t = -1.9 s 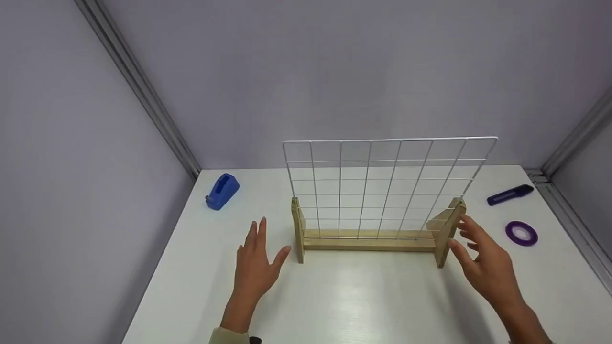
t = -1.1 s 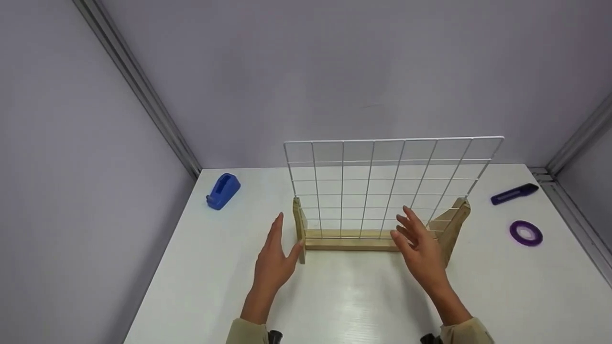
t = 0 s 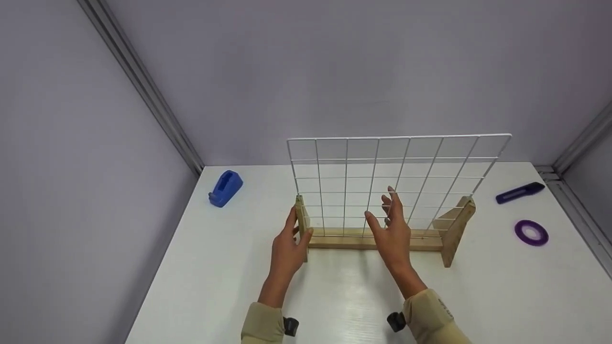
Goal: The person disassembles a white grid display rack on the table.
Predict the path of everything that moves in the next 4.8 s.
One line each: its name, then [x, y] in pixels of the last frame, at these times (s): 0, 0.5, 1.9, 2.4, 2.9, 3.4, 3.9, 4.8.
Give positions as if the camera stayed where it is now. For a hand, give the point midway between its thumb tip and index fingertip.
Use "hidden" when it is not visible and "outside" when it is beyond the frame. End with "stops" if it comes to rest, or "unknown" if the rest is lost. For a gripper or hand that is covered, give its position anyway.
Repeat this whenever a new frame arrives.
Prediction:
white wire grid panel: [389, 190] [390, 190] [391, 190] [393, 187] [391, 178] [394, 169] [393, 161] [397, 149]
right hand: [377, 198] [374, 196] [374, 195] [377, 190] [376, 182] [378, 174] [377, 168] [381, 158]

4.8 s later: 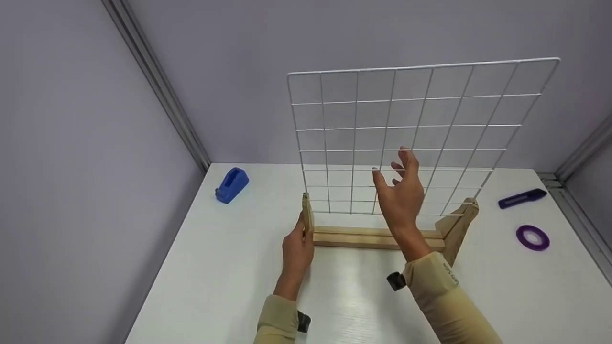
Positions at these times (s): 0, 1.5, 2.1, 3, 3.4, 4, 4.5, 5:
white wire grid panel: [404, 149] [411, 120] [415, 115] [428, 124] [426, 136] [425, 139] [422, 139] [427, 148]
left hand: [309, 218] [309, 218] [308, 217] [309, 212] [313, 205] [317, 208] [316, 211] [312, 214]
right hand: [388, 158] [393, 132] [397, 130] [425, 139] [422, 146] [420, 153] [421, 153] [427, 160]

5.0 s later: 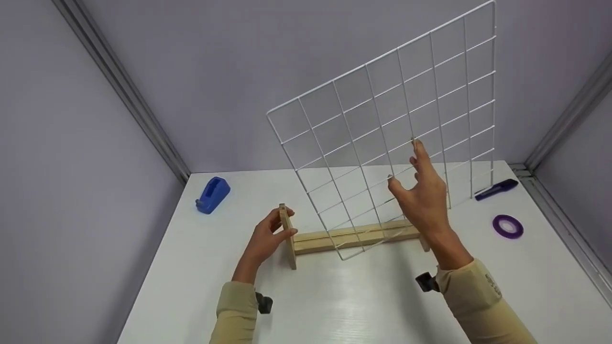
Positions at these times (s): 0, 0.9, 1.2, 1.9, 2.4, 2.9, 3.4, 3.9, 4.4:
white wire grid panel: [402, 146] [402, 168] [406, 175] [409, 189] [410, 200] [410, 214] [412, 225] [415, 234] [412, 241]
wooden slotted rack base: [358, 237] [350, 232] [349, 233] [347, 233] [343, 229] [339, 226] [336, 224] [330, 221] [329, 220]
left hand: [295, 218] [290, 224] [289, 225] [286, 228] [283, 229] [280, 229] [279, 231] stops
right hand: [402, 158] [408, 180] [412, 187] [417, 197] [416, 206] [415, 217] [417, 227] [419, 233] [417, 241]

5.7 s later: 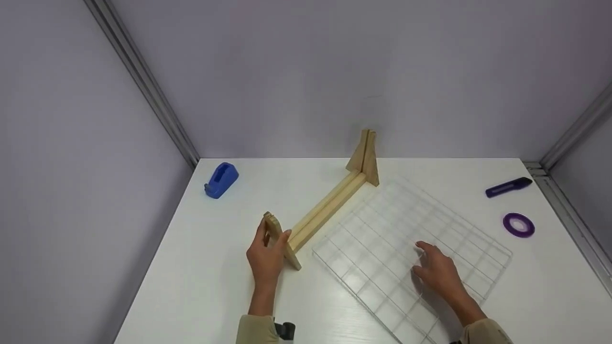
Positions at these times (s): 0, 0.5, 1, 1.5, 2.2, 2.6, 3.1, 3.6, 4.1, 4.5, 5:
left hand: [278, 221] [279, 222] [279, 222] [279, 222] [280, 224] [281, 224] [287, 229] [286, 232] [286, 235] [285, 239] [284, 242]
right hand: [417, 252] [416, 255] [415, 258] [415, 260] [413, 258] [403, 252] [390, 260] [393, 259] stops

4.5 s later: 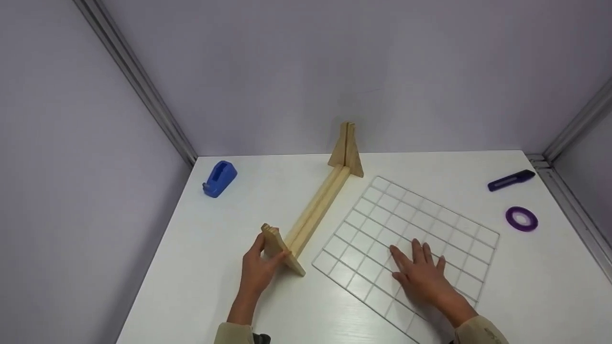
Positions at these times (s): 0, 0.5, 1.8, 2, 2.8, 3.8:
white wire grid panel: [404, 247] [405, 244] [411, 236] [411, 237] [408, 235] hidden
wooden slotted rack base: [319, 206] [318, 206] [312, 206] [312, 206] [312, 209] [306, 214]
left hand: [283, 237] [282, 240] [288, 241] [291, 243] [296, 251] [301, 261]
right hand: [393, 257] [395, 253] [402, 243] [403, 247] [401, 250] unknown

